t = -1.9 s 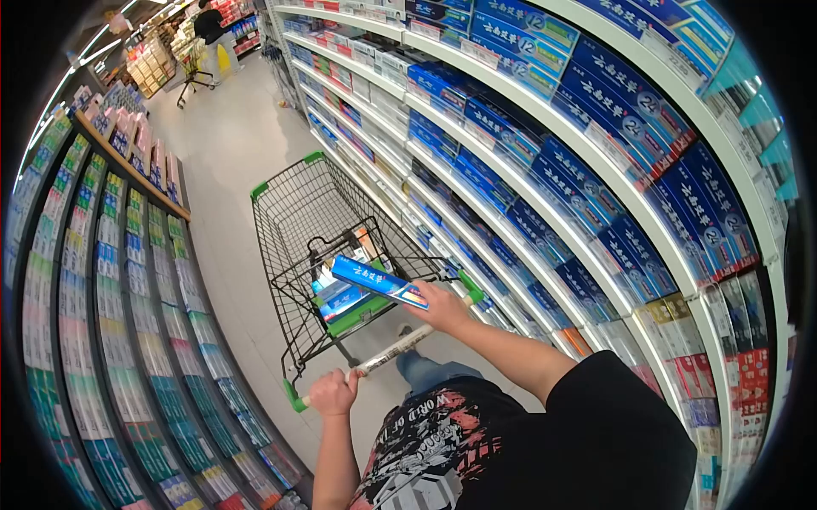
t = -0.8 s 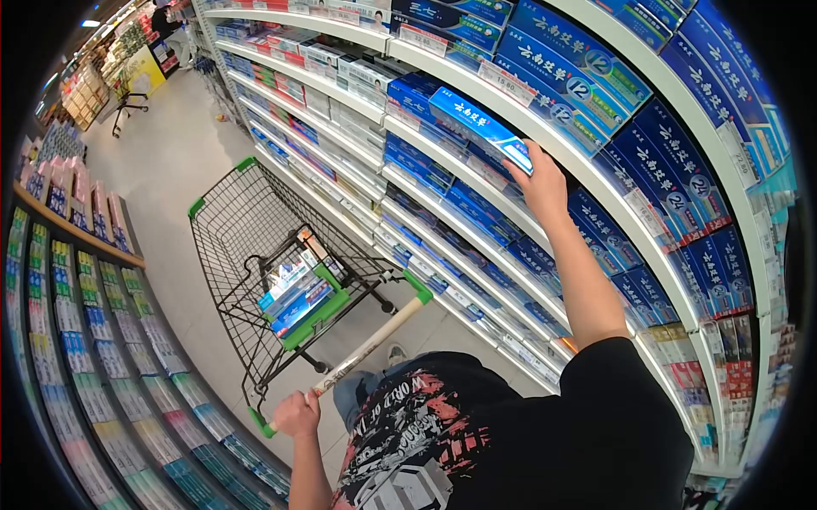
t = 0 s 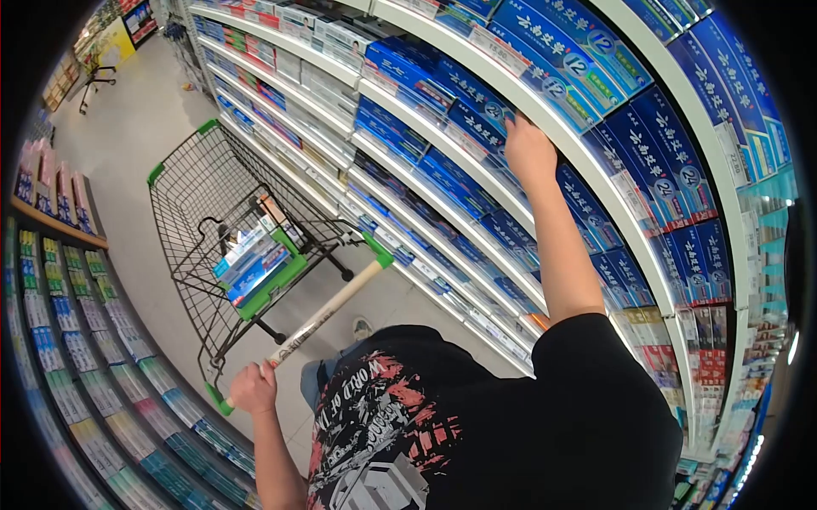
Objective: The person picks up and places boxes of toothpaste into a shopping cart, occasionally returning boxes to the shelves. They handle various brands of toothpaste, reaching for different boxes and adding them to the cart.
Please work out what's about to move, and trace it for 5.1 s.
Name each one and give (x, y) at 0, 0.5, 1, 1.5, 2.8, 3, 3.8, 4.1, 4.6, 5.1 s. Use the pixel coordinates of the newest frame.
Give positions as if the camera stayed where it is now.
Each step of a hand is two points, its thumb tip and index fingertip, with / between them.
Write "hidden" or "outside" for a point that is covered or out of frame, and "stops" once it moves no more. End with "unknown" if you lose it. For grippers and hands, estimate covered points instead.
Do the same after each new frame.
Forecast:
shopping cart with green trim: (240, 240) (243, 242) (244, 240) (244, 240) (234, 243) (234, 232) (200, 182) (192, 170) (185, 168) (184, 165)
blue Yunnan toothpaste box with white stripe: (480, 99) (485, 105) (490, 110) (491, 111) (502, 119) (502, 119) (502, 119) (502, 119) hidden hidden
white and teal BOP toothpaste box: (243, 247) (243, 247) (243, 247) (243, 247) (243, 247) (243, 247) (243, 247) (243, 247) (243, 247) (187, 165)
left hand: (265, 361)/(258, 377) (263, 361)/(258, 377) (263, 361)/(256, 376) (263, 361)/(257, 375) (260, 354)/(253, 370) (253, 347)/(246, 362) (202, 273)/(197, 290) (196, 253)/(189, 269) (183, 234)/(180, 253) (186, 201)/(172, 184)
right hand: (502, 124)/(517, 110) (505, 125)/(518, 96) (504, 134)/(524, 104) (505, 135)/(524, 103) (315, 266)/(342, 269) (316, 256)/(339, 258) (267, 191)/(285, 195) (259, 172)/(276, 177) (249, 165)/(265, 169) (249, 174)/(266, 179)

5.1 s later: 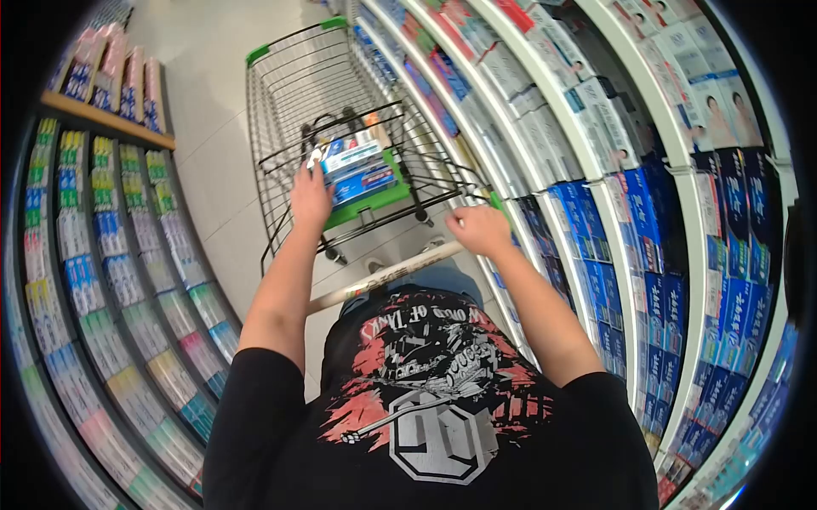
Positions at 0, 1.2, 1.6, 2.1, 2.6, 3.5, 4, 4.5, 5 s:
white and teal BOP toothpaste box: (350, 152) (468, 155) (577, 35) stops
white and teal BOP toothpaste box: (355, 168) (355, 168) (355, 168) (355, 168) (355, 168) (355, 168) (355, 168) (358, 179) (376, 170)
left hand: (331, 188)/(314, 160) (371, 251)/(346, 212) (360, 287)/(347, 288) (357, 287)/(346, 288) (359, 288)/(348, 289) (361, 285)/(350, 287) (335, 208)/(323, 205) (347, 201)/(321, 198) (351, 192)/(338, 177)
right hand: (448, 220)/(461, 228) (505, 182)/(512, 156) (579, 65)/(601, 68) (583, 53)/(607, 59) (576, 68)/(605, 55) (579, 58)/(608, 45) (469, 205)/(469, 195) (444, 228)/(453, 226) (444, 229)/(457, 234)

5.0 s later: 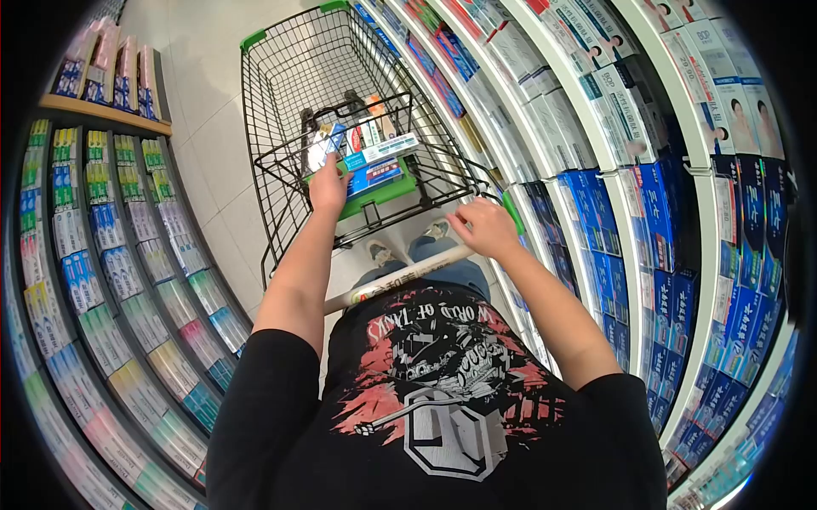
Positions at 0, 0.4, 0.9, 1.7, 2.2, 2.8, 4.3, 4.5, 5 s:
white and teal BOP toothpaste box: (378, 153) (380, 150) (375, 161) (549, 168) (651, 112) (646, 105) stops
left hand: (352, 177)/(338, 161) (359, 168)/(345, 157) (336, 185)/(327, 164) (415, 247)/(404, 214) (408, 284)/(393, 277) (408, 284)/(396, 282) (366, 214)/(355, 202) (342, 199)/(331, 170) (345, 214)/(334, 193)
right hand: (451, 218)/(464, 223) (452, 217)/(465, 224) (453, 214)/(456, 200) (576, 202)/(591, 173) (653, 150)/(677, 141) (661, 140)/(661, 142) (629, 191)/(652, 174) (568, 247)/(569, 233) (539, 282)/(541, 270)

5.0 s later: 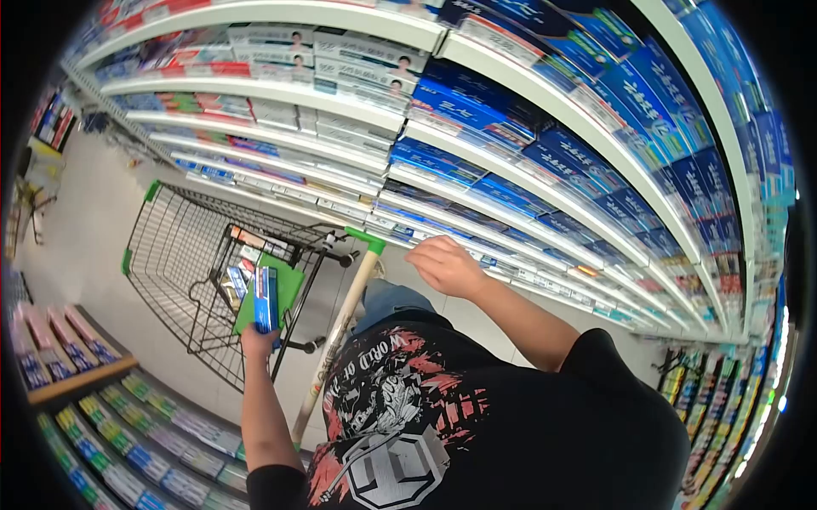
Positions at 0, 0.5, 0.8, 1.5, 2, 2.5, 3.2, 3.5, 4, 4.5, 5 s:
bright blue Sanqi toothpaste box: (266, 300) (291, 298) (344, 285) (477, 100) (479, 94) (473, 90) (472, 93) (470, 92) (479, 96) (486, 100) (486, 100)
left hand: (275, 333)/(257, 324) (269, 340)/(253, 312) (315, 318)/(312, 282) (304, 314)/(290, 313) stops
right hand: (421, 267)/(411, 259) (366, 289)/(348, 254) (390, 302)/(368, 258) (504, 139)/(520, 106) (507, 128)/(527, 99) (501, 125)/(518, 96) (505, 117)/(520, 95) (509, 115)/(518, 94) (524, 129)/(544, 112) (553, 137)/(567, 124) (549, 128)/(557, 116)

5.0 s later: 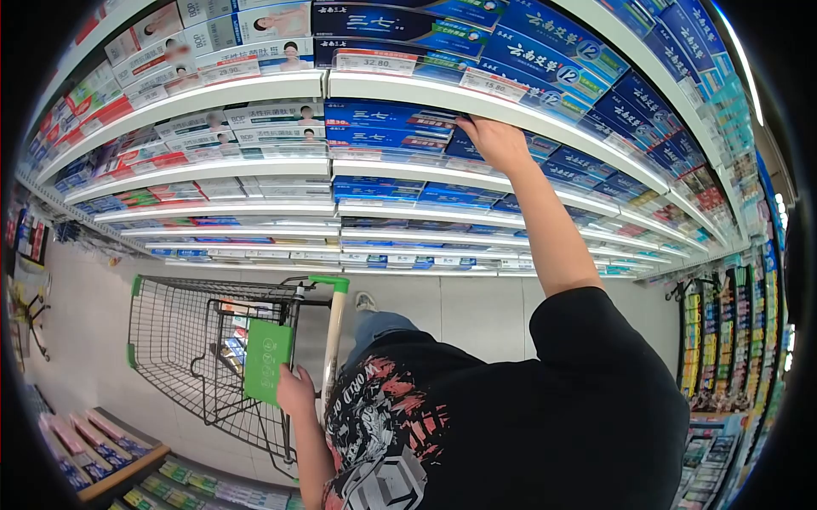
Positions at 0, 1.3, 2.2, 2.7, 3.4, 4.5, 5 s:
white and teal BOP toothpaste box: (190, 125) (190, 125) (190, 125) (200, 120) (197, 311) (249, 361) (245, 359)
left hand: (299, 367)/(287, 370) (299, 368)/(289, 372) (298, 366)/(289, 371) (297, 370)/(290, 373) (304, 365)/(275, 365) (262, 381)/(248, 382) (266, 381)/(246, 373)
right hand: (458, 121)/(464, 106) (438, 169)/(438, 163) (310, 265)/(315, 258) (197, 146)/(194, 113) (214, 283)/(188, 287) (297, 366)/(297, 358) (297, 364)/(303, 355)

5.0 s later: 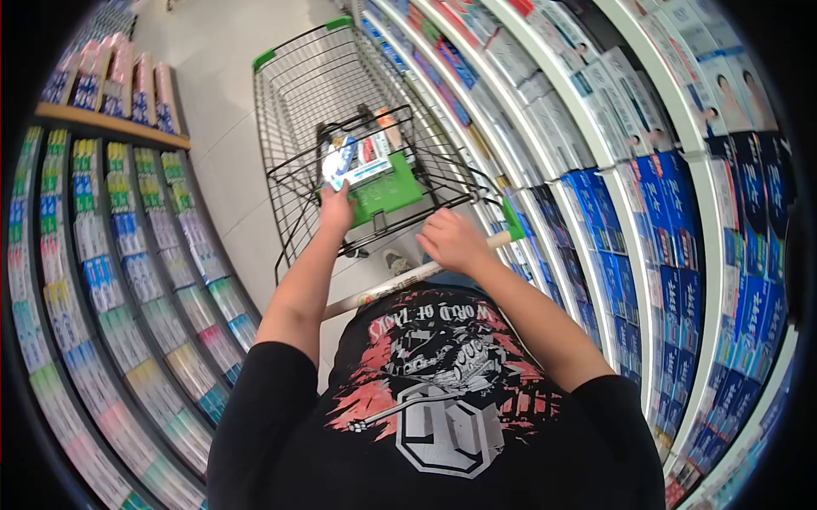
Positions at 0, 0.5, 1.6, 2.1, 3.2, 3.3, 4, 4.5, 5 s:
white and teal BOP toothpaste box: (633, 97) (633, 97) (406, 232) (363, 171) (360, 175) stops
bright blue Sanqi toothpaste box: (674, 204) (674, 204) (674, 204) (674, 204) (674, 204) (674, 204) (674, 204) (587, 220) (397, 202)
left hand: (351, 204)/(345, 180) (391, 243)/(378, 224) (397, 248)/(391, 210) (342, 193)/(332, 172) (377, 193)/(369, 178) (379, 193)/(370, 182) (396, 236)/(386, 225) (425, 262)/(417, 215) (365, 207)/(365, 200)
right hand: (419, 238)/(430, 237) (592, 134)/(618, 111) (441, 227)/(421, 209) (438, 238)/(445, 239) (437, 242)/(447, 247) (457, 230)/(462, 226) (667, 227)/(699, 222) (607, 253)/(629, 223) (451, 217)/(447, 178)

